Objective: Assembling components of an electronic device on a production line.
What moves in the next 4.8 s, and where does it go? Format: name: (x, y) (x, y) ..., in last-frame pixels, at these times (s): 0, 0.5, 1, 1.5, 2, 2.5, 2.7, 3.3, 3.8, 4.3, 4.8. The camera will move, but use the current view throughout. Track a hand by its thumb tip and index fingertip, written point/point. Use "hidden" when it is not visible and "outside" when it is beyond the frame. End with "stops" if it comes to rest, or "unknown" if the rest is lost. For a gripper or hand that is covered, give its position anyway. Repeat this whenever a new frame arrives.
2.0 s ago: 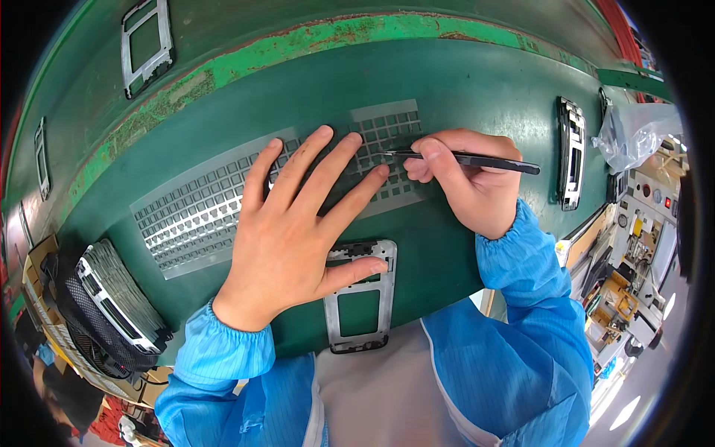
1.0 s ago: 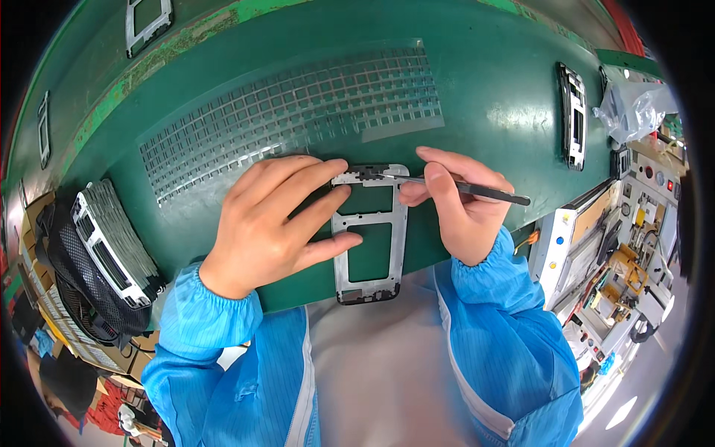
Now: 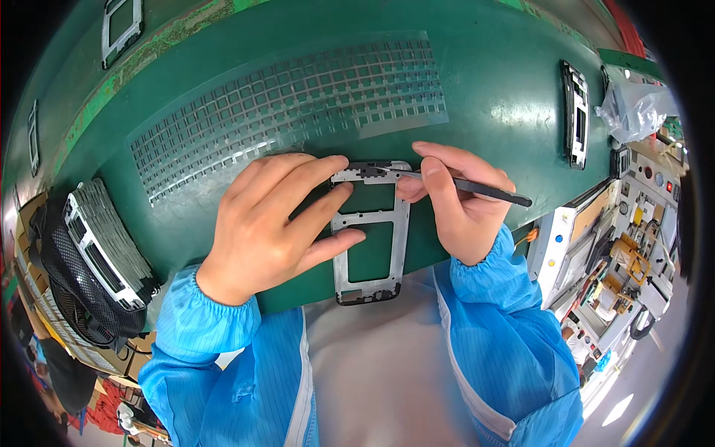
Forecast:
black tweezers: (460, 183) (461, 184) (564, 254) (579, 257) (587, 258) (592, 259) (595, 258) hidden hidden hidden hidden
silver phone mid-frame: (370, 230) (370, 230) (370, 230) (370, 230) (370, 230) (370, 230) (370, 230) (370, 230) (370, 230) (467, 238) (575, 251)
silver phone mid-frame: hidden hidden hidden hidden (572, 239) (570, 245) (574, 249) (631, 215) outside outside outside
silver phone mid-frame: hidden hidden hidden hidden hidden hidden hidden (246, 248) (246, 249) (329, 267) (371, 220)
black fixture cover plate: hidden hidden hidden (595, 255) (558, 317) hidden hidden hidden hidden hidden (566, 316)
right hand: (425, 164)/(414, 148) (423, 165)/(411, 147) (573, 241)/(561, 233) (592, 246)/(586, 255) (557, 312)/(554, 317) (583, 256)/(586, 253) (584, 256)/(585, 254) (635, 223)/(640, 210) outside (488, 255)/(494, 232) (585, 262)/(584, 261)

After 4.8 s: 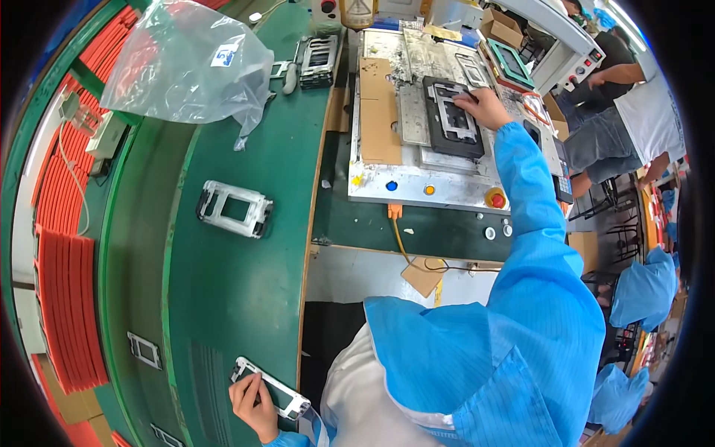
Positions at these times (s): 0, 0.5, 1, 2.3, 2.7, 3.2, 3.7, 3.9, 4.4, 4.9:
black tweezers: hidden hidden hidden hidden (255, 310) (201, 333) (210, 334) stops
black fixture cover plate: (533, 136) (533, 136) (532, 144) (450, 117) hidden hidden hidden hidden hidden hidden
left hand: (260, 384)/(258, 376) (258, 387)/(256, 380) (256, 385)/(254, 378) (263, 389)/(258, 380) (277, 397)/(263, 385) (239, 379)/(210, 366) (245, 380)/(218, 362) stops
right hand: (459, 104)/(461, 101) (451, 125)/(456, 103) (534, 125)/(546, 134) (376, 185)/(390, 177) (232, 322)/(250, 316) (200, 347)/(195, 343) (209, 344)/(208, 341) stops

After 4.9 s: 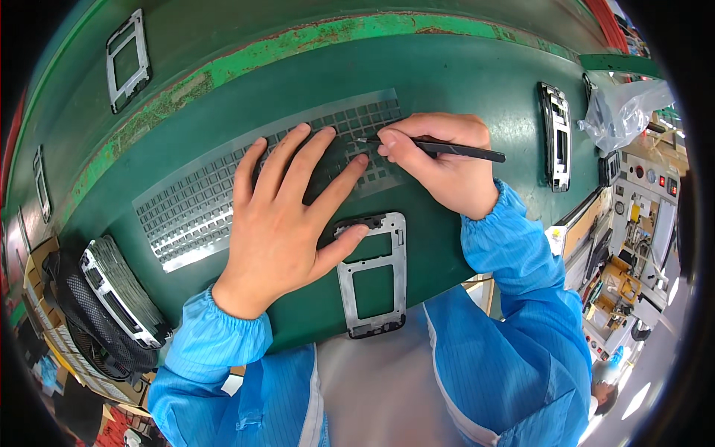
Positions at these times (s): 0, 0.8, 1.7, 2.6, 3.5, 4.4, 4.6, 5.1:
black tweezers: (433, 146) (433, 145) (447, 226) (446, 226) (487, 237) hidden hidden hidden
black fixture cover plate: hidden hidden hidden hidden hidden (575, 278) (579, 327) hidden
right hand: (386, 143)/(385, 134) (388, 140)/(380, 125) (407, 214)/(404, 199) (405, 217)/(403, 200) (463, 217)/(454, 207) (584, 274)/(579, 279) (587, 320)/(581, 323) (580, 267)/(581, 265)

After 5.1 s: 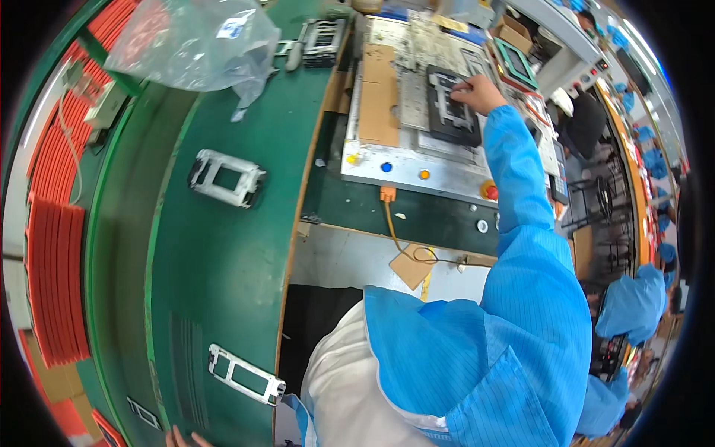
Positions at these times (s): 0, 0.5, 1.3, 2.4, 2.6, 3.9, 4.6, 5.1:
black tweezers: hidden hidden hidden hidden hidden hidden (238, 268) (175, 317)
silver phone mid-frame: (451, 101) (309, 165) (122, 300) (127, 328) stops
silver phone mid-frame: (246, 375) (246, 375) (246, 375) (454, 103) (449, 105) hidden hidden hidden
silver phone mid-frame: hidden hidden outside (251, 368) (246, 368) (247, 371) stops
black fixture cover plate: hidden hidden hidden (529, 130) (529, 130) (445, 99) (379, 128) hidden
left hand: (190, 432)/(175, 429) outside outside (241, 364)/(236, 355) (237, 364)/(231, 356) (235, 367)/(230, 359) (237, 369)/(230, 362) (220, 373)/(201, 363)
right hand: (453, 97)/(455, 90) (475, 74)/(477, 68) (137, 332)/(136, 328) (455, 95)/(454, 91) (451, 96)/(449, 91) (441, 99)/(455, 105) (223, 265)/(234, 265) (172, 326)/(175, 326)

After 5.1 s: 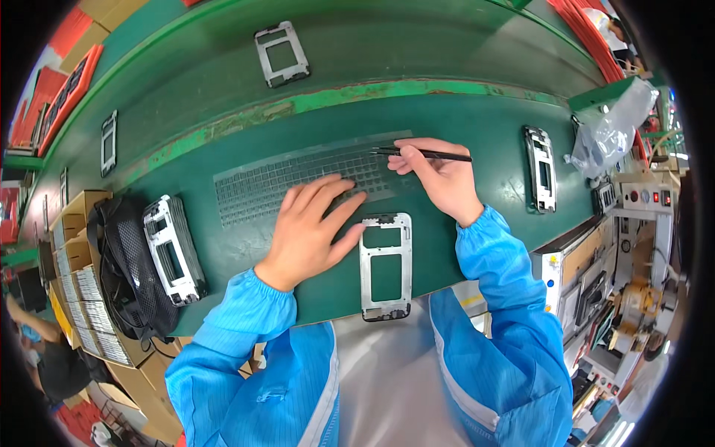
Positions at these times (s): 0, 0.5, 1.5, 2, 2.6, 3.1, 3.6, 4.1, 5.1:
black tweezers: (425, 153) (427, 169) (427, 172) (426, 170) (447, 224) (440, 230) stops
left hand: (353, 228)/(361, 201) (373, 222)/(374, 177) (369, 220)/(373, 179) (370, 218)/(373, 177) (362, 239)/(370, 218) (361, 232)/(370, 218) (362, 231)/(370, 218) (362, 231)/(370, 218) (362, 235)/(377, 222)
right hand: (409, 149)/(398, 148) (404, 164)/(401, 164) (401, 168)/(400, 167) (401, 166)/(397, 158) (425, 214)/(416, 207) (419, 220)/(413, 214) (417, 218)/(410, 211) (417, 218)/(410, 211) (412, 222)/(408, 213)

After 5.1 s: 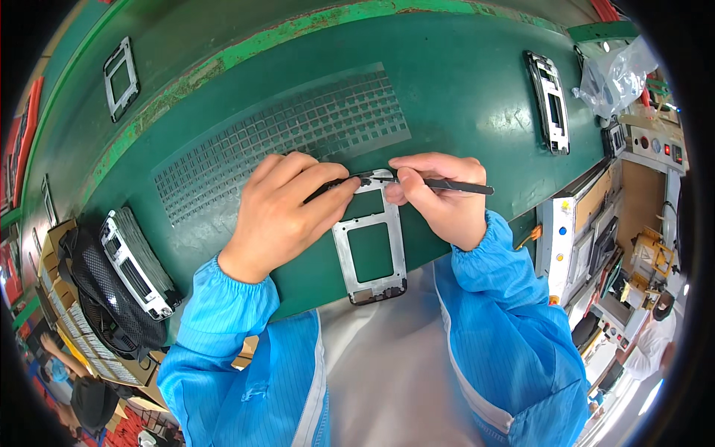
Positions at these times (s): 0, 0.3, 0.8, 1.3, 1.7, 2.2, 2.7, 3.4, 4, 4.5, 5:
black tweezers: (430, 183) (465, 185) hidden hidden hidden hidden hidden hidden hidden hidden hidden
silver phone mid-frame: hidden hidden hidden (587, 240) (587, 240) (586, 240) (603, 223) (637, 185) outside stops
silver phone mid-frame: (368, 235) (368, 235) (368, 235) (368, 235) (368, 235) (368, 235) (368, 235) (368, 235) (368, 235) (546, 226) (590, 247)
silver phone mid-frame: hidden hidden hidden hidden hidden hidden (131, 271) (127, 268) (238, 296) (372, 234) (363, 230)
black fixture cover plate: hidden hidden (613, 267) (596, 262) (581, 307) hidden hidden hidden hidden (586, 304) (586, 304)
left hand: (336, 201)/(353, 184) (336, 196)/(353, 183) (310, 181)/(328, 172) (292, 184)/(310, 171) (220, 184)/(230, 162) (122, 328)/(113, 317) (118, 282)/(109, 273) (123, 266)/(113, 254) (232, 293)/(227, 278) (356, 217)/(369, 203) (346, 211)/(360, 199)
right hand: (399, 178)/(393, 166) (439, 167)/(424, 163) (600, 261)/(593, 255) (600, 257)/(594, 264) (592, 296)/(588, 304) (594, 240)/(594, 239) (600, 242)/(602, 239) (634, 193)/(638, 185) (325, 177)/(307, 149) (549, 245)/(555, 227) (597, 246)/(597, 244)

